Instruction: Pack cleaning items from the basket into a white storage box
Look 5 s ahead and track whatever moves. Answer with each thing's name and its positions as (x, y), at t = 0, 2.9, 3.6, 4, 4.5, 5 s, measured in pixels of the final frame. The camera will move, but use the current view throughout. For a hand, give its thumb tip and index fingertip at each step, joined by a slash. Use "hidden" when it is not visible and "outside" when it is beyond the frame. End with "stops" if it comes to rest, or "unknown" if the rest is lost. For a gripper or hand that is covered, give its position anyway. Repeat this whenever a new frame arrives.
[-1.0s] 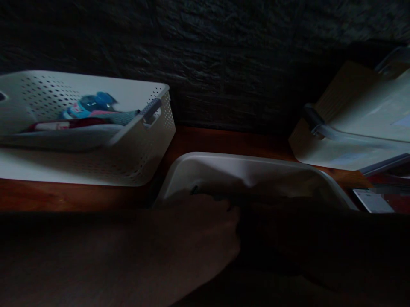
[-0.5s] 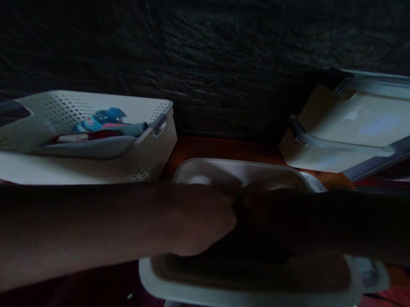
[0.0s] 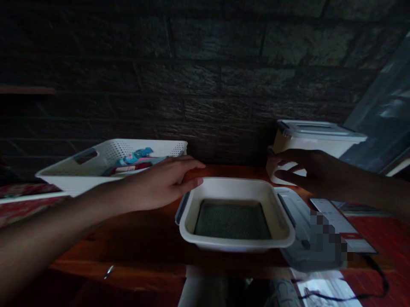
blue-capped detergent bottle: (133, 158) hidden (120, 111) (217, 134) (239, 133) (239, 139)
right hand: (276, 173)/(265, 161) (166, 156)/(172, 159) (175, 143)/(180, 146) (212, 158)/(206, 149) (253, 140)/(238, 132) (251, 140)/(238, 137)

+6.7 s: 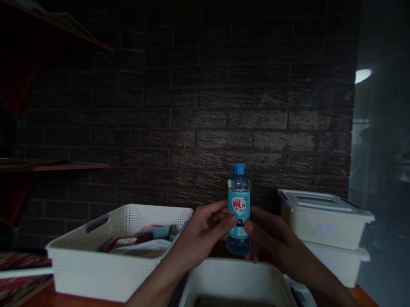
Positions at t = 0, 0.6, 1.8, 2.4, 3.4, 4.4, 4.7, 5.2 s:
blue-capped detergent bottle: (239, 210) (240, 202) (238, 196) (240, 199) (226, 209) (224, 216) (224, 216) (221, 222)
left hand: (239, 220)/(244, 204) (240, 219)/(243, 199) (245, 231)/(241, 195) (234, 223)/(231, 192) (229, 209)/(233, 197) (220, 202)/(230, 199) (220, 201)/(230, 199) (214, 198)/(231, 203)
right hand: (248, 227)/(237, 215) (247, 229)/(234, 213) (246, 229)/(236, 204) (247, 230)/(234, 208) (229, 248)/(222, 226) (229, 257)/(218, 236) (231, 256)/(220, 246) (228, 267)/(215, 248)

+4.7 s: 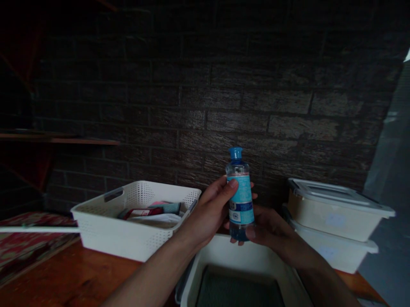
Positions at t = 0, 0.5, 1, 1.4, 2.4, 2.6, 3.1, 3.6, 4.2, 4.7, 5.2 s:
blue-capped detergent bottle: (240, 195) (236, 200) (235, 203) (236, 206) (235, 208) (234, 209) (234, 209) (233, 209) (237, 204) stops
left hand: (237, 180)/(246, 180) (230, 176)/(246, 183) (229, 176)/(247, 182) (227, 176)/(248, 185) (229, 177)/(240, 175) (228, 178)/(239, 175) (229, 177)/(240, 176) (223, 174)/(242, 176) (252, 201)/(240, 173) (250, 195)/(240, 174) (238, 181)/(244, 180)
right hand: (248, 233)/(233, 223) (244, 243)/(229, 224) (242, 248)/(228, 229) (242, 253)/(227, 232) (240, 258)/(229, 235) (243, 258)/(226, 235) (241, 255)/(228, 236) (241, 260)/(229, 234) (241, 251)/(229, 222) (239, 238)/(230, 224) (244, 238)/(230, 227)

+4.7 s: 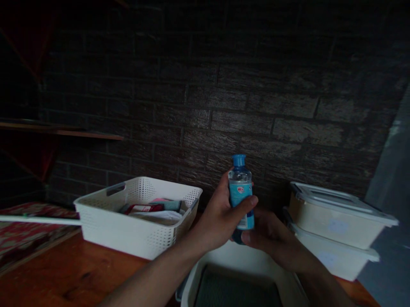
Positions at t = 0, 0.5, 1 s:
left hand: (256, 196)/(246, 174) (244, 181)/(250, 180) (240, 180)/(251, 181)

